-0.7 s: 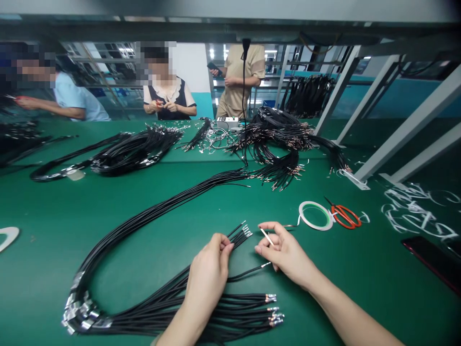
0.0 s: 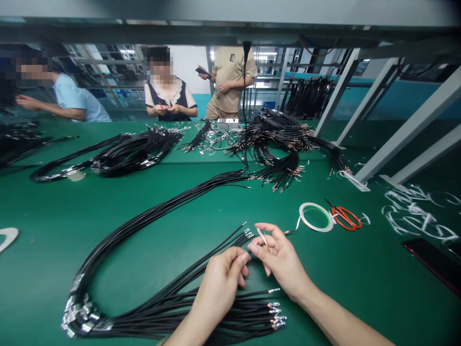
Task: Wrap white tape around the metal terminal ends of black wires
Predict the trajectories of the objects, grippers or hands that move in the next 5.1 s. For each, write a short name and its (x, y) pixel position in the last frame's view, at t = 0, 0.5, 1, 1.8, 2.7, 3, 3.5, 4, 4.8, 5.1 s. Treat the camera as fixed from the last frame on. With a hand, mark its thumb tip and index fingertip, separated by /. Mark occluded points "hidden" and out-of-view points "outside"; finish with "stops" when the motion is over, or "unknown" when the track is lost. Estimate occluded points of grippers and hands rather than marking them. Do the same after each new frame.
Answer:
black wire with metal terminal: (243, 255) (244, 254) (235, 256) (238, 252) (239, 246) (240, 247) (238, 248) (240, 247) (247, 255) (248, 255)
strip of white tape: (263, 239) (260, 237) (247, 248) (251, 248) (260, 247) (258, 249) (271, 243) (273, 251) (260, 247) (260, 246)
left hand: (248, 253)/(249, 271) (249, 253)/(250, 266) (253, 253)/(241, 246) (250, 252)/(252, 248) (244, 248)/(248, 239) (246, 253)/(250, 240) (246, 250)/(249, 246) (247, 251)/(250, 241) (251, 260)/(254, 249) (251, 259)/(258, 251)
right hand: (254, 244)/(256, 228) (253, 250)/(255, 226) (252, 268)/(247, 234) (255, 249)/(252, 257) (263, 240)/(263, 246) (261, 246)/(261, 249) (261, 263)/(254, 266) (264, 253)/(259, 254) (257, 248)/(258, 256) (257, 248)/(259, 257)

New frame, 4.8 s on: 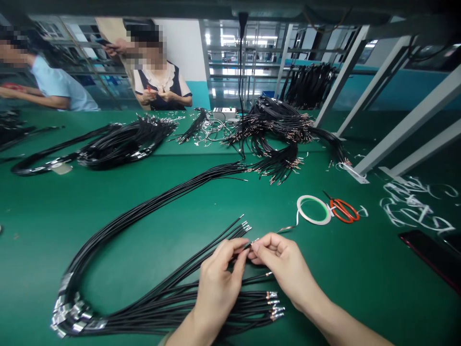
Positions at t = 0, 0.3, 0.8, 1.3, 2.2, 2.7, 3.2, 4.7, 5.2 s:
black wire with metal terminal: (242, 250) (243, 251) (241, 249) (239, 247) (241, 247) (242, 248) (242, 247) (235, 243) (238, 246)
strip of white tape: (255, 242) (256, 241) (253, 238) (250, 239) (251, 239) (253, 239) (251, 239) (244, 241) (247, 241)
left hand: (246, 255)/(249, 244) (246, 255)/(253, 246) (245, 252)/(252, 242) (249, 248)/(248, 242) (246, 249)/(246, 235) (247, 253)/(253, 240) (253, 245)/(251, 242) (241, 233)/(243, 246) (243, 244)/(244, 241)

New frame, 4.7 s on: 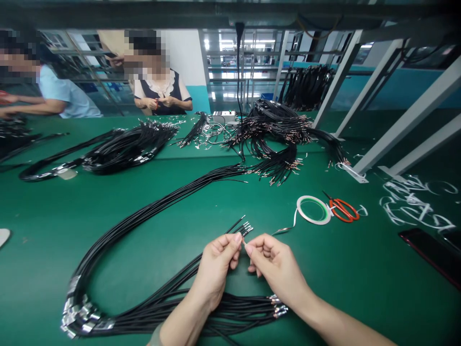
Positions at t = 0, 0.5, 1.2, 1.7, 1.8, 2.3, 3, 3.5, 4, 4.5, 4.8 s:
black wire with metal terminal: (236, 243) (240, 246) (240, 247) (239, 248) (239, 248) (240, 245) (242, 250) (242, 252) (258, 276) (249, 283) (249, 283)
strip of white tape: (244, 241) (247, 241) (246, 242) (247, 240) (247, 240) (253, 231) (257, 226) (258, 230) (267, 217) (245, 243) (249, 257)
left hand: (241, 234)/(244, 246) (244, 244)/(245, 241) (246, 242)/(245, 248) (246, 242)/(246, 261) (246, 243)/(246, 263) (249, 245)/(248, 248) (248, 246)/(248, 256) (249, 250)/(247, 258) (268, 282)/(265, 275) (241, 242)/(240, 233) (242, 245)/(245, 245)
right hand: (249, 246)/(247, 253) (252, 245)/(250, 253) (252, 245)/(251, 254) (251, 245)/(250, 253) (251, 245)/(250, 252) (258, 230)/(257, 237) (259, 231)/(258, 227) (254, 234)/(254, 225) (266, 225)/(264, 215) (249, 246)/(242, 240) (245, 253)/(242, 248)

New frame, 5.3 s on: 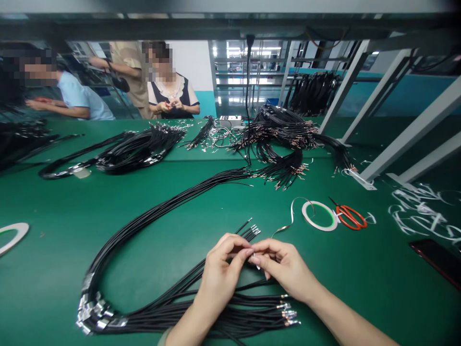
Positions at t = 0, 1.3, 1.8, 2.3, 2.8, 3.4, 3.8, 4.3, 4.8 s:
strip of white tape: (256, 260) (258, 258) (258, 261) (256, 260) (254, 258) (254, 255) (256, 251) (256, 243) (251, 245)
left hand: (250, 250)/(253, 251) (248, 250)/(252, 246) (256, 251)/(248, 239) (252, 248)/(250, 241) (247, 244)/(249, 242) (246, 241)/(254, 244) (245, 243)/(250, 245) (247, 246)/(256, 240) (245, 246)/(255, 239)
right hand: (253, 258)/(248, 253) (255, 252)/(249, 247) (256, 254)/(250, 230) (256, 252)/(253, 225) (254, 254)/(252, 227) (255, 251)/(252, 227) (256, 247)/(251, 245) (253, 255)/(254, 228) (256, 248)/(250, 246)

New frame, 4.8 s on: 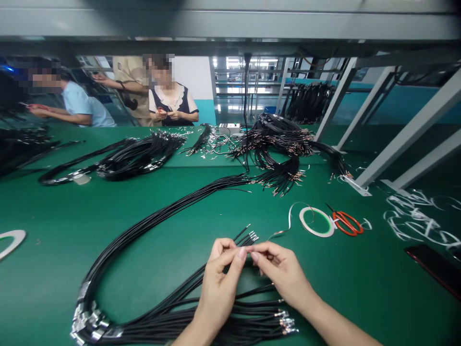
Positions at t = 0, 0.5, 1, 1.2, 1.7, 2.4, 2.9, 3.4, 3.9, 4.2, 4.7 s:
black wire with metal terminal: hidden (244, 249) (250, 247) (252, 251) (251, 256) stops
strip of white tape: (249, 252) (268, 243) (274, 237) (272, 239) (265, 237) (269, 241) (276, 249) (276, 236) (263, 246) (259, 250) (259, 249)
left hand: (244, 252)/(253, 246) (236, 255)/(238, 256) (246, 253)/(250, 257) (252, 253)/(254, 257) (255, 258)/(256, 260) (254, 255)/(255, 265) (254, 254)/(255, 267) (251, 252)/(253, 252) (252, 257)/(249, 240) (252, 260)/(250, 244) (252, 264)/(254, 250)
right hand: (254, 254)/(249, 253) (268, 237)/(266, 234) (274, 228)/(271, 230) (271, 232)/(268, 234) (261, 244)/(264, 233) (256, 251)/(260, 233) (258, 246)/(256, 247) (280, 234)/(267, 244) (268, 254)/(260, 262) (263, 257)/(264, 273) (262, 255)/(260, 271)

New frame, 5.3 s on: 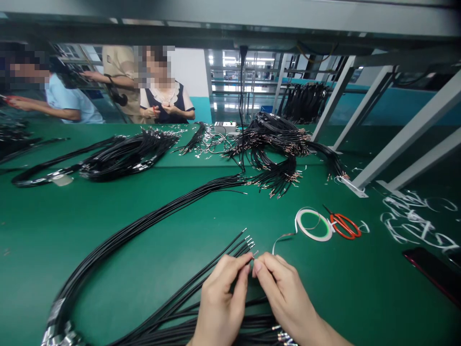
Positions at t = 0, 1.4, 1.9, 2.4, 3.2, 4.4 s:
strip of white tape: (254, 258) (250, 257) (250, 258) (249, 260) (269, 270) (250, 259)
left hand: (248, 274)/(257, 259) (250, 259)/(248, 257) (248, 260)/(248, 261) (248, 260)/(250, 270) (246, 257)/(249, 281) (247, 262)/(248, 278)
right hand: (258, 265)/(256, 283) (256, 265)/(255, 271) (256, 265)/(255, 273) (255, 266)/(252, 272) (254, 261)/(250, 268) (252, 260)/(249, 266)

